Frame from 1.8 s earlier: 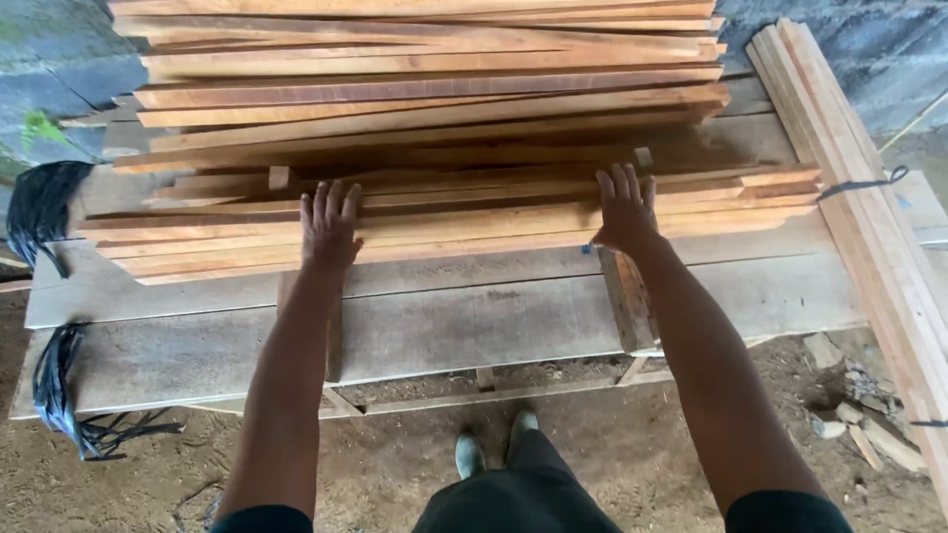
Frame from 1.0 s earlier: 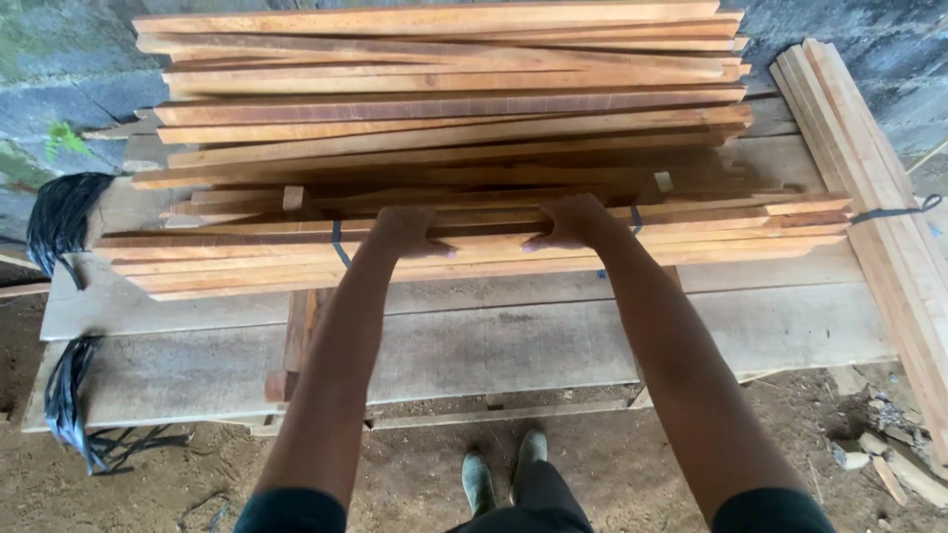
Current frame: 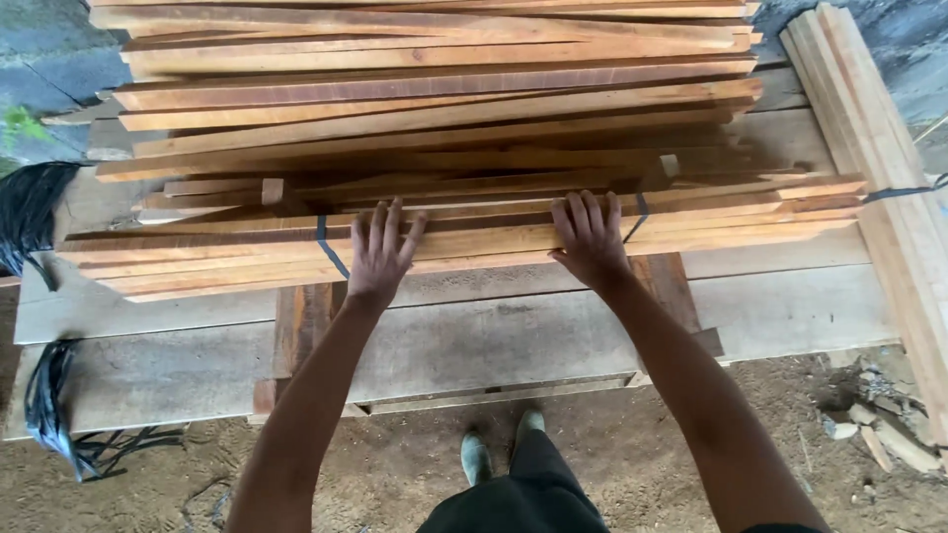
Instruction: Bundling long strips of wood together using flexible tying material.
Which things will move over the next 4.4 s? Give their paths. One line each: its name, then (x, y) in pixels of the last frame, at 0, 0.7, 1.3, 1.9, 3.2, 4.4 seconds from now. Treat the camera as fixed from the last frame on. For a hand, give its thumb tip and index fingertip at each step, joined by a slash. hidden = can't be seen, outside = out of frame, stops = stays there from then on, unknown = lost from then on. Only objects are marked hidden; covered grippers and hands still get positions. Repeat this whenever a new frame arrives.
tied bundle of orange-brown wood strips: (474, 238) (477, 228) (474, 218) (489, 220) (486, 223) (497, 224)
left hand: (407, 253)/(422, 209) (410, 228)/(416, 197) (409, 233)/(414, 189) (476, 228)/(489, 183) (539, 241)/(565, 184) (628, 227)/(644, 184)
right hand: (563, 255)/(554, 200) (563, 248)/(559, 197) (561, 237)/(558, 180) (592, 222)/(576, 181) (732, 217)/(737, 167) (780, 218)/(791, 167)

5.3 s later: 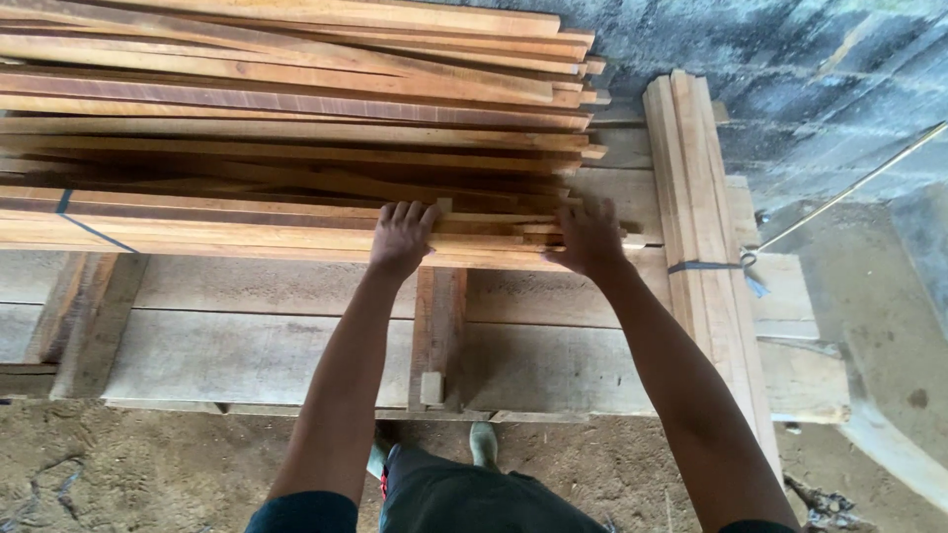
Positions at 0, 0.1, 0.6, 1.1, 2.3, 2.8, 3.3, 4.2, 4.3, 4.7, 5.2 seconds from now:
tied bundle of orange-brown wood strips: (255, 230) (251, 228) (245, 236) (251, 233) (251, 231) (267, 223) (245, 225) (227, 226) (223, 225) (151, 238) (72, 239)
left hand: (424, 252)/(434, 210) (425, 248)/(433, 208) (411, 248)/(430, 205) (240, 252)/(218, 209) (241, 247)/(219, 203) (123, 235)/(102, 183) (123, 237)/(88, 186) (115, 238)/(83, 192) (113, 239)/(78, 191) outside outside
right hand: (545, 256)/(564, 215) (519, 262)/(528, 212) (476, 254)/(479, 219) (477, 261)/(493, 218) (293, 260)/(295, 185) (219, 237)/(259, 204) (210, 239)/(251, 207) (196, 243)/(241, 207) (189, 243)/(231, 201) (22, 237)/(23, 168) outside

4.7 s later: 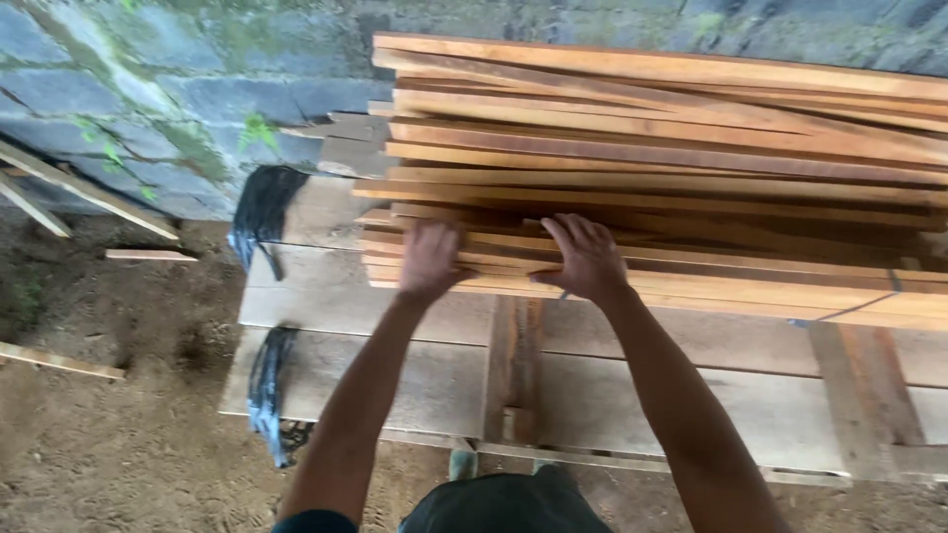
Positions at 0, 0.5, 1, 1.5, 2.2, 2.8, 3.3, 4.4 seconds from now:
tied bundle of orange-brown wood strips: (708, 287) (681, 289) (680, 284) (682, 278) (684, 282) (681, 273) (679, 276) (727, 298)
left hand: (468, 276)/(457, 236) (405, 277)/(367, 226) (356, 232)/(363, 234) (326, 243)/(350, 244) (323, 229)/(350, 237) (330, 234)/(342, 240) (382, 218)/(376, 205) (550, 258)/(514, 221)
right hand: (532, 280)/(543, 219) (444, 289)/(439, 225) (416, 279)/(450, 242) (420, 272)/(442, 233) (420, 269)/(442, 232) (420, 263)/(439, 230) (426, 265)/(437, 229) (611, 304)/(612, 246)

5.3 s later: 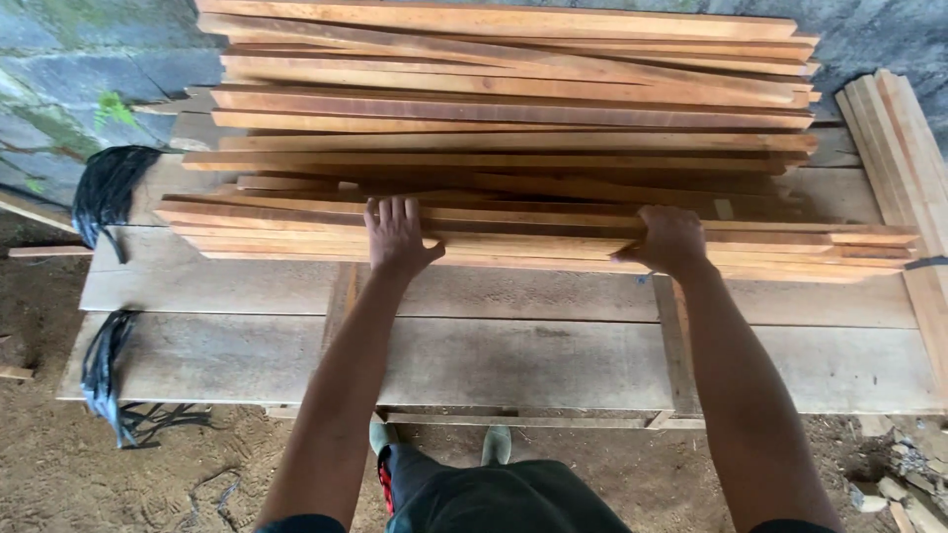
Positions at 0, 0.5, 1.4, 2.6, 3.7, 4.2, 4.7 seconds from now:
tied bundle of orange-brown wood strips: (533, 240) (524, 239) (516, 292) (522, 275) stops
left hand: (444, 247)/(410, 208) (441, 252)/(427, 207) (434, 305)/(419, 257) (448, 268)/(444, 229) (450, 282)/(439, 243) (447, 286)/(421, 240) (419, 315)/(448, 265)
right hand: (614, 260)/(639, 227) (607, 266)/(622, 217) (615, 310)/(625, 277) (581, 266)/(610, 229) (568, 293)/(591, 248) (568, 293)/(591, 249) (602, 308)/(586, 269)

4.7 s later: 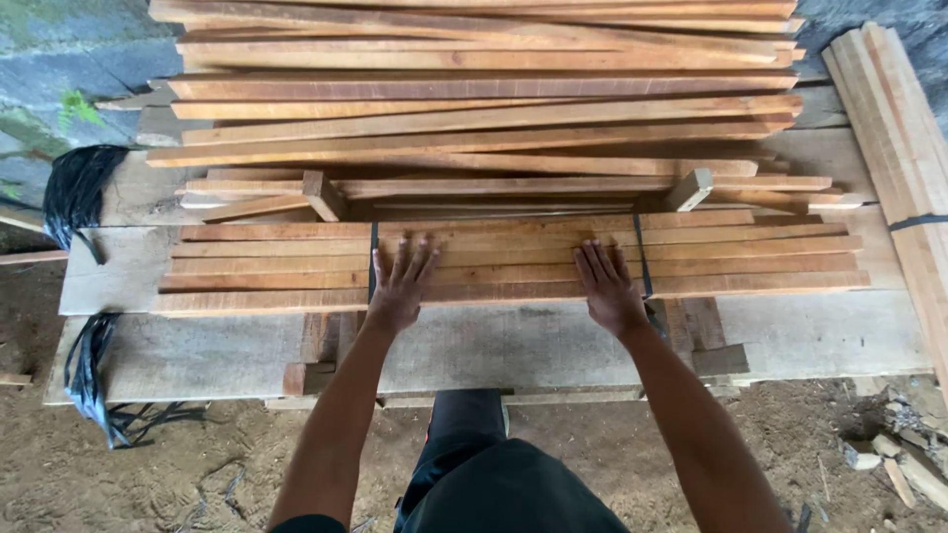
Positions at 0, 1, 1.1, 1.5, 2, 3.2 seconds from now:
tied bundle of orange-brown wood strips: (510, 262) (502, 239) (503, 227) (507, 209) (506, 209) (504, 288)
left hand: (411, 304)/(436, 251) (396, 264)/(420, 241) (400, 231)/(390, 227) (446, 214)/(462, 183) (424, 228)/(416, 188) (426, 298)/(420, 253)
right hand: (593, 288)/(575, 249) (597, 244)/(602, 238) (598, 228)/(607, 215) (529, 224)/(530, 172) (601, 223)/(606, 181) (600, 294)/(604, 253)

